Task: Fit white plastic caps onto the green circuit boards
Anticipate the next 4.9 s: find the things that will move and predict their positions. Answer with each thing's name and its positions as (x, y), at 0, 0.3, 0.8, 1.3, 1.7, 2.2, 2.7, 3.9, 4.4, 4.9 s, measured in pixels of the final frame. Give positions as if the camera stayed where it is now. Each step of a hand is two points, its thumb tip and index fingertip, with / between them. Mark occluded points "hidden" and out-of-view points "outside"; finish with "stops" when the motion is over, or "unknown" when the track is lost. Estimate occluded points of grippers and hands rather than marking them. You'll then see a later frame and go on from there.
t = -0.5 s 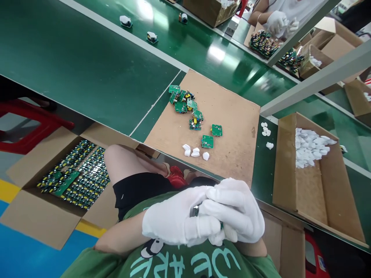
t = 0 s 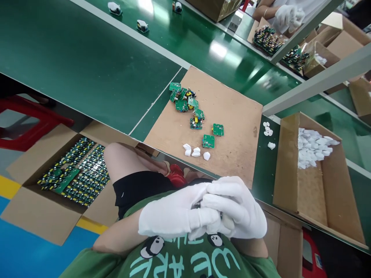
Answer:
green circuit board: (198, 206) (214, 211) (221, 212) (203, 210) (209, 197) (232, 200) (235, 126) (290, 66) stops
white plastic cap: hidden hidden (225, 211) (219, 209) (214, 208) (228, 201) (228, 124) (291, 60) stops
green circuit board: (199, 114) (199, 114) (199, 114) (199, 114) (199, 114) (199, 114) (199, 114) (201, 118) (220, 116) (207, 174)
white plastic cap: (197, 152) (197, 152) (197, 152) (197, 152) (197, 152) (197, 152) hidden hidden (230, 170) (226, 172)
left hand: (225, 219)/(222, 226) (220, 201)/(213, 230) (244, 251)/(221, 238) (220, 221)/(216, 217) (227, 209)/(220, 216) (230, 197)/(223, 219) (195, 150)/(205, 146) (202, 122)/(203, 116) (224, 124)/(228, 108) (200, 163)/(210, 162)
right hand: (210, 224)/(203, 200) (216, 223)/(214, 193) (231, 237)/(222, 208) (213, 220)/(203, 201) (215, 221)/(215, 200) (220, 219)/(222, 187) (219, 128)/(213, 123) (212, 156)/(209, 145) (247, 172)/(235, 166) (248, 199)/(236, 181)

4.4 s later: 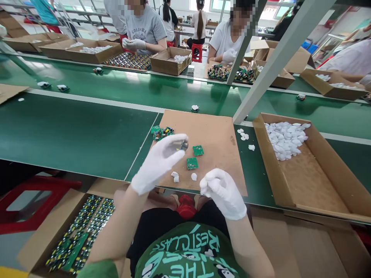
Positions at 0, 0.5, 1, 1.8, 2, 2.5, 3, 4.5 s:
green circuit board: (181, 145) (179, 193) (177, 199) (190, 199) (190, 204) (187, 215) (181, 215) (186, 223)
white plastic cap: (204, 184) (187, 186) (181, 187) (184, 202) (184, 205) (186, 216) (183, 215) (190, 225)
left hand: (185, 150)/(187, 137) (172, 186)/(186, 183) (181, 185)/(191, 182) (199, 195)/(196, 207) (199, 207)/(198, 211) (187, 201)/(192, 225) (199, 219)/(195, 217) (193, 235)/(193, 244)
right hand: (209, 182)/(206, 179) (201, 203)/(194, 192) (185, 199)/(182, 204) (189, 224)/(189, 194) (190, 229)/(187, 204) (191, 231)/(190, 215) (191, 225)/(184, 210) (195, 235)/(187, 211)

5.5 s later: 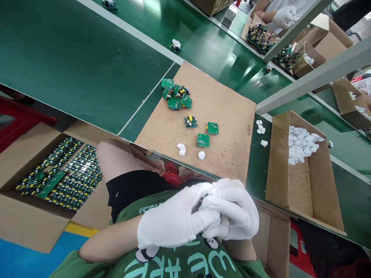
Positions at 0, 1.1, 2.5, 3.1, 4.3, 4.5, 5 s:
green circuit board: (203, 205) (191, 207) (298, 63) stops
green circuit board: (174, 103) (174, 103) (172, 97) (175, 110) (192, 179) (194, 186) (206, 197)
white plastic cap: (181, 149) (181, 149) hidden (209, 160) (204, 185) (201, 191) (202, 200)
left hand: (225, 217)/(220, 221) (216, 227)/(203, 216) (177, 109)/(179, 106) (171, 116)/(174, 114) (193, 175)/(201, 172) (195, 177)/(209, 177) (210, 185)/(200, 206)
right hand: (208, 232)/(207, 196) (199, 216)/(200, 198) (185, 158)/(181, 142) (209, 163)/(198, 150) (205, 185)/(209, 175) (199, 197)/(201, 193) (206, 215)/(205, 209)

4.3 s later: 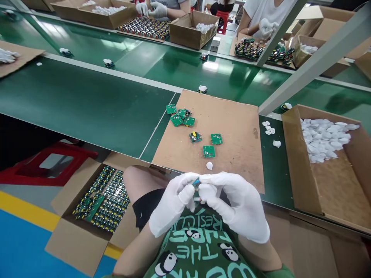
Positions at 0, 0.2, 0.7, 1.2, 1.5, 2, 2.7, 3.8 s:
green circuit board: (197, 188) (198, 193) (208, 198) (201, 198) (190, 199) (191, 199) (190, 201) (187, 198)
white plastic cap: (205, 191) (203, 196) (204, 202) (200, 202) (193, 200) (194, 203) (195, 203) (191, 198)
left hand: (194, 183)/(206, 181) (195, 185)/(213, 185) (209, 191)/(207, 212) (212, 197)/(217, 214) (215, 205)/(211, 217) (203, 199)/(208, 227) (225, 225)/(211, 219) (215, 214)/(227, 228)
right hand: (207, 192)/(206, 181) (201, 202)/(203, 198) (208, 217)/(206, 212) (208, 222)/(203, 205) (205, 225)/(202, 202) (205, 211)/(201, 207) (204, 220)/(201, 198) (212, 226)/(206, 197)

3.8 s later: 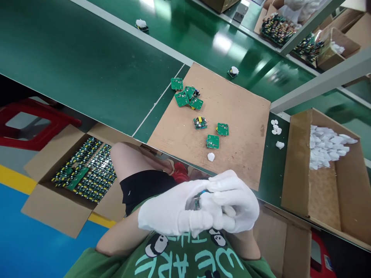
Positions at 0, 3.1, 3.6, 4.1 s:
green circuit board: (201, 202) (269, 57) stops
white plastic cap: (209, 204) (268, 53) stops

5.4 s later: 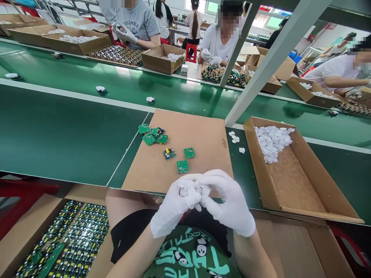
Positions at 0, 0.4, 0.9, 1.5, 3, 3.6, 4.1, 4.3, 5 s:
handful of white plastic caps: (195, 190) (182, 191) (187, 192) (192, 195) (195, 194) (189, 195) (190, 195) (191, 195) (189, 192)
white plastic cap: hidden (221, 165) (217, 155) stops
white plastic cap: hidden hidden hidden (201, 193) (221, 164) stops
white plastic cap: hidden hidden hidden hidden hidden hidden (204, 187) (207, 188) (212, 168)
left hand: (204, 192)/(203, 199) (194, 184)/(201, 187) (184, 177)/(191, 198) (184, 176)/(198, 183) (196, 182)/(200, 191) (204, 200)/(202, 194) (203, 197)/(201, 191) (201, 197)/(198, 188) (198, 183)/(203, 184)
right hand: (206, 194)/(198, 184) (220, 162)/(219, 159) (193, 194)/(187, 183) (196, 194)/(200, 184) (196, 196)/(198, 186) (201, 192)/(194, 177) (198, 194)/(205, 185) (204, 190)/(208, 184) (226, 171)/(237, 167)

